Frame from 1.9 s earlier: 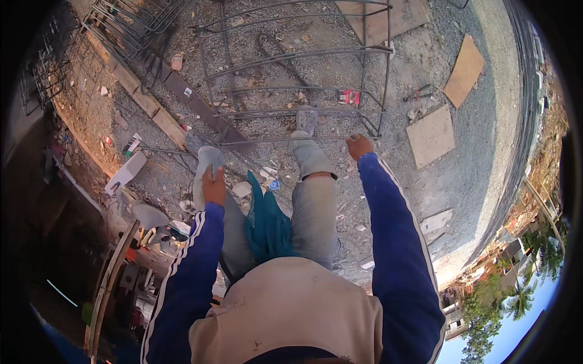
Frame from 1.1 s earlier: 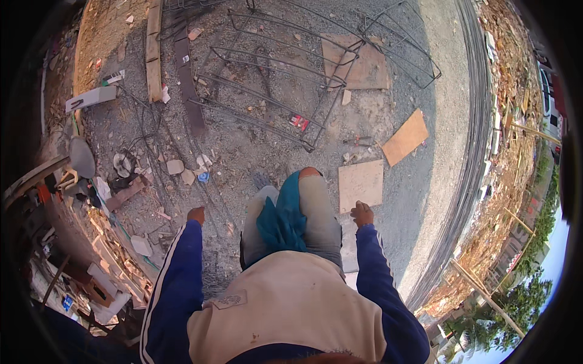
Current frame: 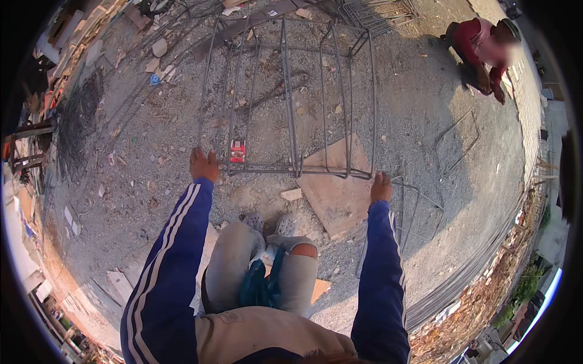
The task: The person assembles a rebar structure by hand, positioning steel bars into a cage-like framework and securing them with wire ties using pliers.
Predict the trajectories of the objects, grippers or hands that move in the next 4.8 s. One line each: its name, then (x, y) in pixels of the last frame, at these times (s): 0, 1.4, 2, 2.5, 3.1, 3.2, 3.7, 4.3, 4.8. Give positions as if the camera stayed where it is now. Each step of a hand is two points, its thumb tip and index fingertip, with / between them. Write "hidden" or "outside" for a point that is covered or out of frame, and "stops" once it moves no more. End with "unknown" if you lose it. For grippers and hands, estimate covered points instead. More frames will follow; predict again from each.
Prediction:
rebar cage: (287, 102) (285, 105) (280, 104) (285, 112) (291, 120) (288, 122) (287, 128) (292, 126) (287, 119)
left hand: (212, 152)/(197, 147) (196, 117)/(200, 127) (196, 126)/(198, 134) (195, 131)/(198, 137) (294, 166)/(290, 157) (329, 176)/(322, 168) (327, 173)/(319, 168) (319, 166)/(313, 157) (292, 245)/(282, 228)
right hand: (379, 172)/(382, 172) (376, 152)/(369, 158) (376, 146)/(372, 155) (376, 155)/(372, 162) (369, 143)/(361, 146) (366, 140)/(360, 142) (351, 148)/(360, 135) (373, 141)/(362, 146) (375, 137)/(366, 141)

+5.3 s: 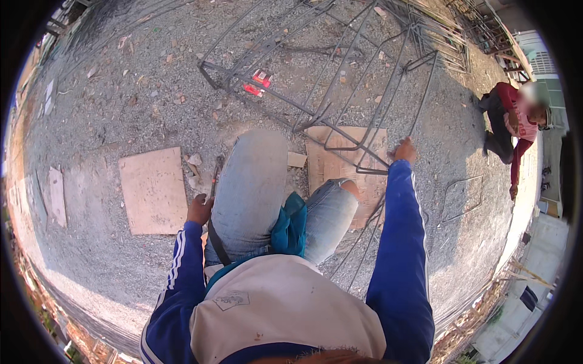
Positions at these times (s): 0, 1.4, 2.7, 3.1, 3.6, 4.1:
rebar cage: (328, 77) (331, 63) stops
bundle of tie wire: (314, 51) (316, 61) (396, 74) (442, 78) (242, 102) (253, 95)
left hand: (213, 198)/(204, 195) (291, 89)/(283, 85) (282, 97)/(276, 84) (275, 143)/(274, 133) (255, 130)/(272, 126) (265, 122)/(280, 116)
right hand: (410, 137)/(399, 140) (354, 66)/(355, 76) (383, 102)/(371, 108) (417, 90)/(404, 94) (263, 198)/(267, 181) (280, 196)/(280, 189)

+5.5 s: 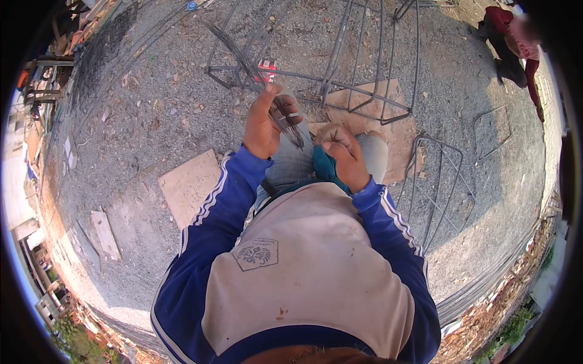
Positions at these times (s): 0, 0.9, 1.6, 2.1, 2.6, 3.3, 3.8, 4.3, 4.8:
bundle of tie wire: (260, 84) (158, 158) (169, 163) stops
single strand of tie wire: hidden (422, 143) (312, 114) (357, 125) (361, 132) (358, 138) (362, 131) (325, 127) (337, 130)
left hand: (270, 87)/(283, 91) (160, 140)/(163, 150) (296, 61)/(312, 48) (258, 44)/(266, 29) (245, 35)/(229, 16) (354, 116)/(350, 89) (358, 118)/(363, 98) (225, 57)/(231, 52) (207, 66)/(212, 61)
right hand: (322, 146)/(319, 147) (439, 139)/(430, 151) (319, 141)/(324, 143) (417, 176)/(417, 171) (421, 197)/(419, 191) (362, 149)/(350, 160) (367, 138)/(354, 152) (389, 180)/(390, 177) (434, 183)/(437, 178)

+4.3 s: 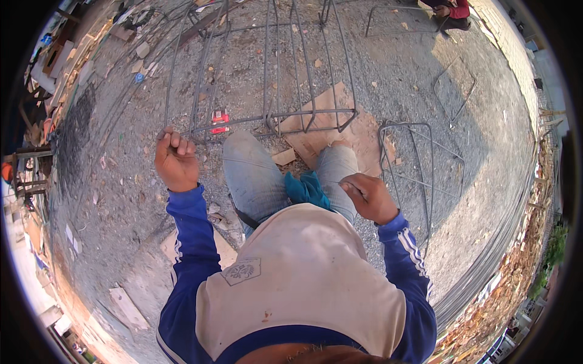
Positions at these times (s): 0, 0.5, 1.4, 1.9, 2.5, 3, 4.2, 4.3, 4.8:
single strand of tie wire: (264, 167) (278, 164) (316, 143) (282, 144) (281, 148) (261, 152) (269, 157) (289, 126) (296, 132)
left hand: (166, 136)/(169, 130) (157, 146)/(160, 140) (225, 135)/(230, 130) (246, 123)/(250, 113) (251, 122)/(257, 114) (215, 114)/(219, 107) (183, 108)/(185, 103) (190, 114)/(194, 107) (204, 121)/(209, 118)
right hand: (345, 189)/(345, 185) (398, 171)/(398, 165) (409, 138)/(404, 135) (308, 164)/(305, 160) (306, 166)/(304, 162) (293, 172)/(292, 171) (341, 184)/(338, 191) (367, 146)/(363, 160) (380, 149)/(367, 151)

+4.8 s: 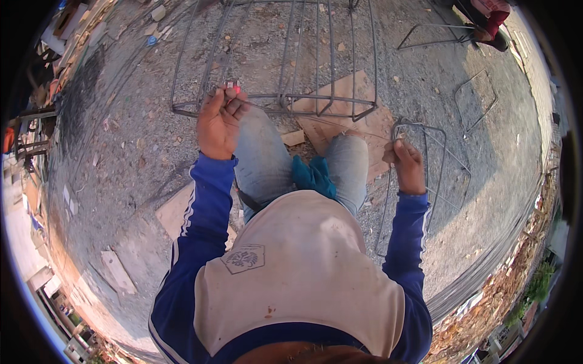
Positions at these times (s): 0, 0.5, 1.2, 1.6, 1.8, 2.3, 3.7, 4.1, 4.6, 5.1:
single strand of tie wire: (314, 120) (348, 120) (332, 104) (333, 106) (334, 102) (325, 99) (330, 100) (329, 110) (332, 102) (330, 101)
left hand: (217, 93)/(222, 90) (333, 120)/(336, 121) (329, 121)/(332, 124) (333, 117)/(334, 121) (332, 109)/(334, 114) (315, 100)/(314, 100) (335, 93)/(328, 99) (332, 103)/(331, 102) (335, 98)/(328, 101) (337, 94)/(329, 95)
right hand: (397, 153)/(383, 152) (375, 129)/(367, 116) (347, 92)/(347, 92) (337, 100)/(339, 102) (338, 100)/(337, 102) (330, 100)/(332, 101) (328, 107)/(333, 104) (324, 121)/(325, 124) (339, 104)/(340, 104) (325, 116)/(316, 120)

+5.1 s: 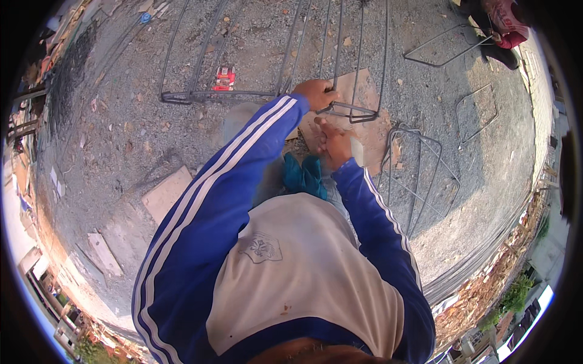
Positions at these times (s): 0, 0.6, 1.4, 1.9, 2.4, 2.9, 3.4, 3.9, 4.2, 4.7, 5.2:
rebar cage: (278, 47) (278, 47) (278, 47) (287, 41) (288, 45) (285, 45) (286, 48) (285, 50) (285, 50) (280, 54) (270, 57)
pliers with black and orange handles: hidden (233, 174) (201, 158) (378, 164) (380, 164) (340, 144) (348, 136) (340, 144) (344, 145) (369, 148) (369, 128)
left hand: (340, 97)/(331, 97) (230, 163)/(224, 169) (194, 149)/(189, 142) (339, 96)/(327, 92) (337, 106)/(323, 99) (337, 94)/(318, 97) (339, 94)/(325, 98) (342, 96)/(329, 91) (341, 97)/(329, 92) (359, 145)/(371, 119) (353, 106)/(356, 82)
right hand: (325, 121)/(315, 123) (380, 164)/(373, 168) (295, 171)/(305, 148) (368, 165)/(364, 155) (372, 170)/(370, 163) (334, 153)/(335, 151) (350, 149)/(351, 140) (335, 158)/(344, 141) (341, 153)/(344, 146) (357, 157)/(367, 153) (379, 149)/(389, 132)

